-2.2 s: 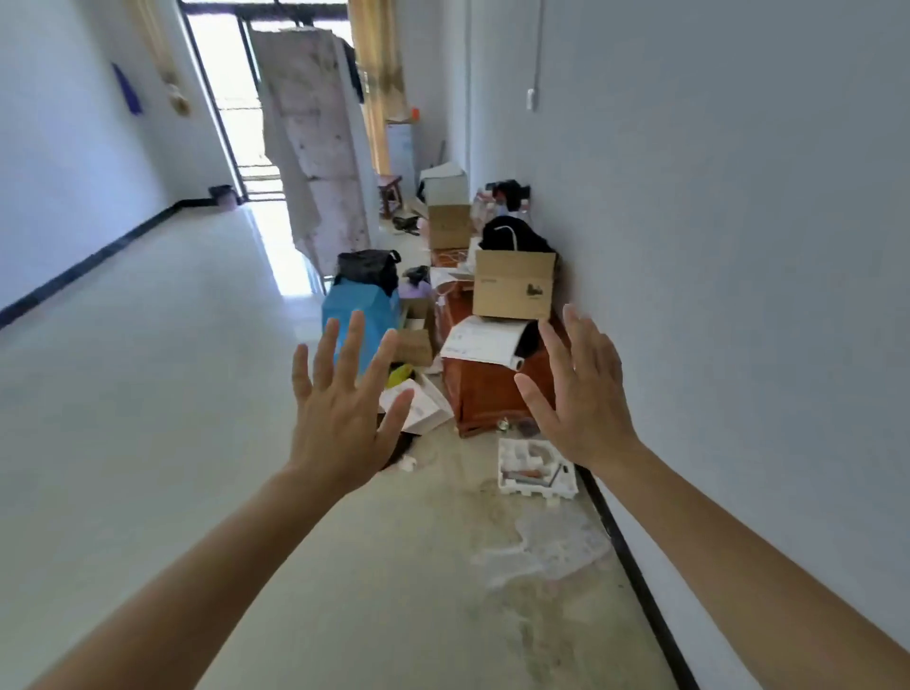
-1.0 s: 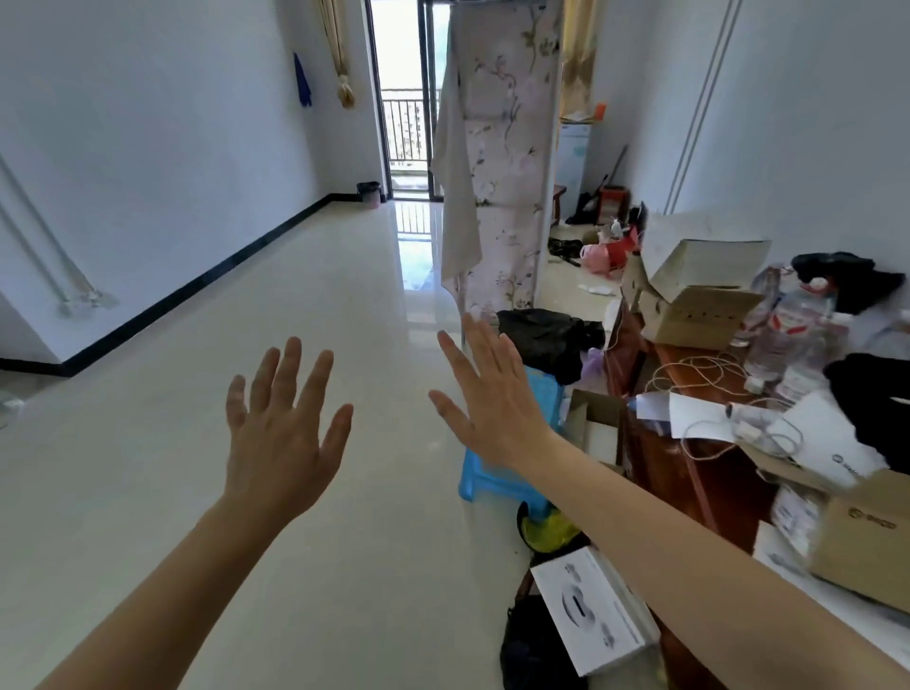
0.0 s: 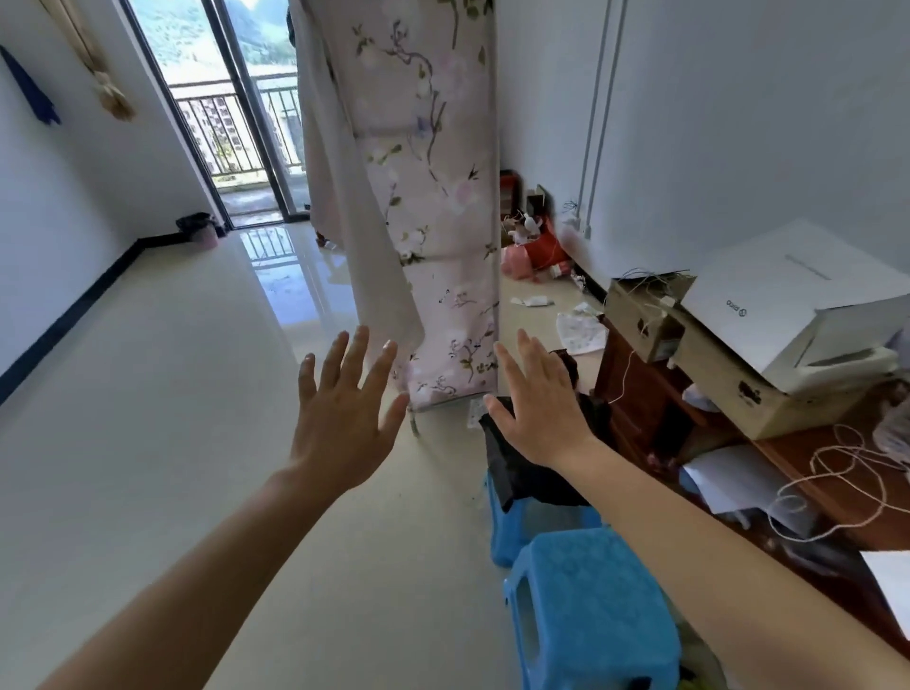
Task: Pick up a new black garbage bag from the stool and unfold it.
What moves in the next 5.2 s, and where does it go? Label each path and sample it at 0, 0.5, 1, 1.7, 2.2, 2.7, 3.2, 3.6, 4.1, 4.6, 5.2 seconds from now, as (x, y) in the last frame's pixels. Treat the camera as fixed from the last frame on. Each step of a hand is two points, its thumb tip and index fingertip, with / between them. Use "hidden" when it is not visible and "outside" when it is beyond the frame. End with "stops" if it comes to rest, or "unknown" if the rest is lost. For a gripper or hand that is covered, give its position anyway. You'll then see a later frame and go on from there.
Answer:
black plastic garbage bag: (533, 467) (533, 467) (533, 467) (549, 455) (543, 422) (543, 389) (501, 484) (336, 657) outside hidden hidden
left hand: (400, 397)/(386, 354) (429, 296)/(433, 274) (528, 339)/(535, 330) (523, 419)/(538, 415) (525, 370)/(528, 373) (531, 340)/(535, 340) (523, 408)/(556, 424) outside unknown
right hand: (488, 395)/(502, 340) (504, 322)/(525, 295) (577, 363)/(602, 353) (532, 448)/(557, 446) (547, 413)/(571, 414) (545, 392)/(551, 392) (484, 490)/(496, 490) outside unknown

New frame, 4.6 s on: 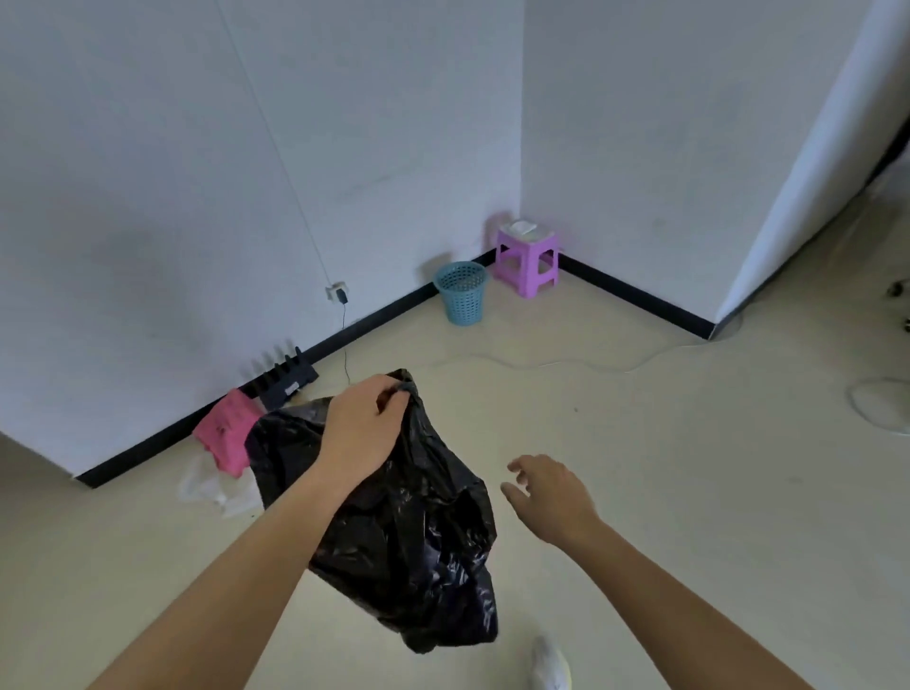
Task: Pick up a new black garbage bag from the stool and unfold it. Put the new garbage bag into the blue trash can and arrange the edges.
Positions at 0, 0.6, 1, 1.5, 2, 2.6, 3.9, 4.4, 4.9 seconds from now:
black plastic garbage bag: (405, 524) (438, 285) (462, 219) (499, 193) (461, 148) (452, 194) (459, 268) (452, 280) (454, 266)
left hand: (402, 387)/(407, 388) (412, 212)/(413, 209) (419, 179)/(413, 173) (459, 175)/(461, 170) (420, 137)/(415, 125) (441, 204)/(437, 205) (443, 283)/(438, 289) (440, 274)/(441, 278) (426, 269)/(424, 275)
right hand: (501, 483)/(510, 459) (478, 264)/(474, 270) (490, 169)/(491, 174) (502, 161)/(507, 146) (495, 125)/(489, 113) (483, 195)/(478, 196) (465, 258)/(469, 267) (454, 284)/(458, 290) (470, 254)/(473, 253)

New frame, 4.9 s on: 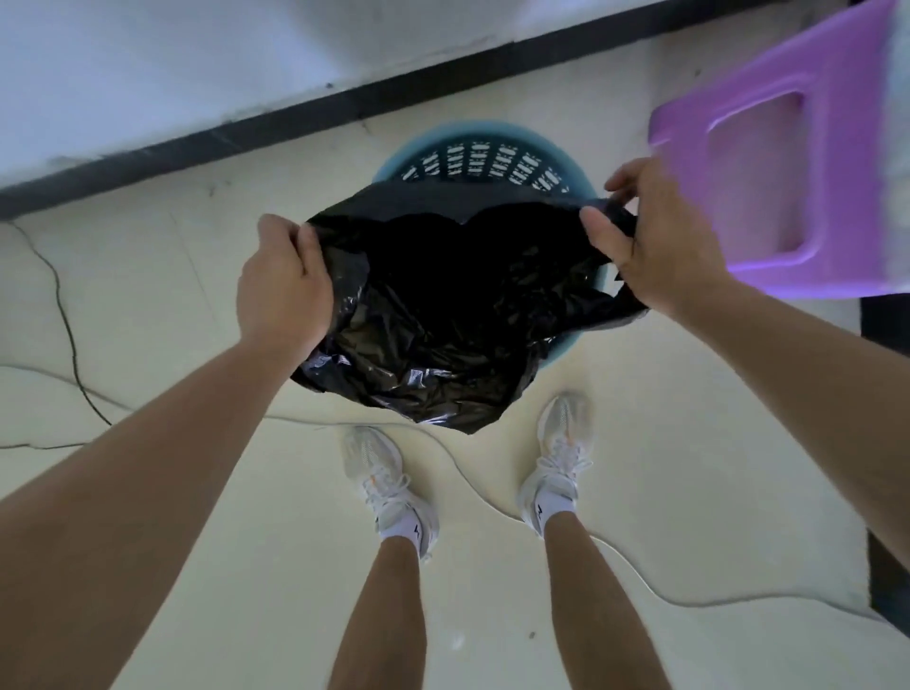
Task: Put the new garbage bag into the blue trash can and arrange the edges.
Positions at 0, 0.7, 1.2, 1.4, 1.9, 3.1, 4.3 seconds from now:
black plastic garbage bag: (452, 296) (462, 212) (465, 218) (471, 219) (482, 258) (480, 273) (471, 257)
left hand: (302, 223)/(294, 239) (368, 126)/(358, 139) (300, 167)/(297, 202) (342, 230)/(323, 282) (391, 383)/(396, 375) (416, 328)/(426, 269) (422, 370)/(410, 336)
right hand: (585, 213)/(612, 188) (632, 95)/(644, 121) (703, 96)/(686, 153) (592, 175)/(662, 236) (600, 349)/(587, 349) (562, 304)/(590, 240) (543, 345)/(553, 322)

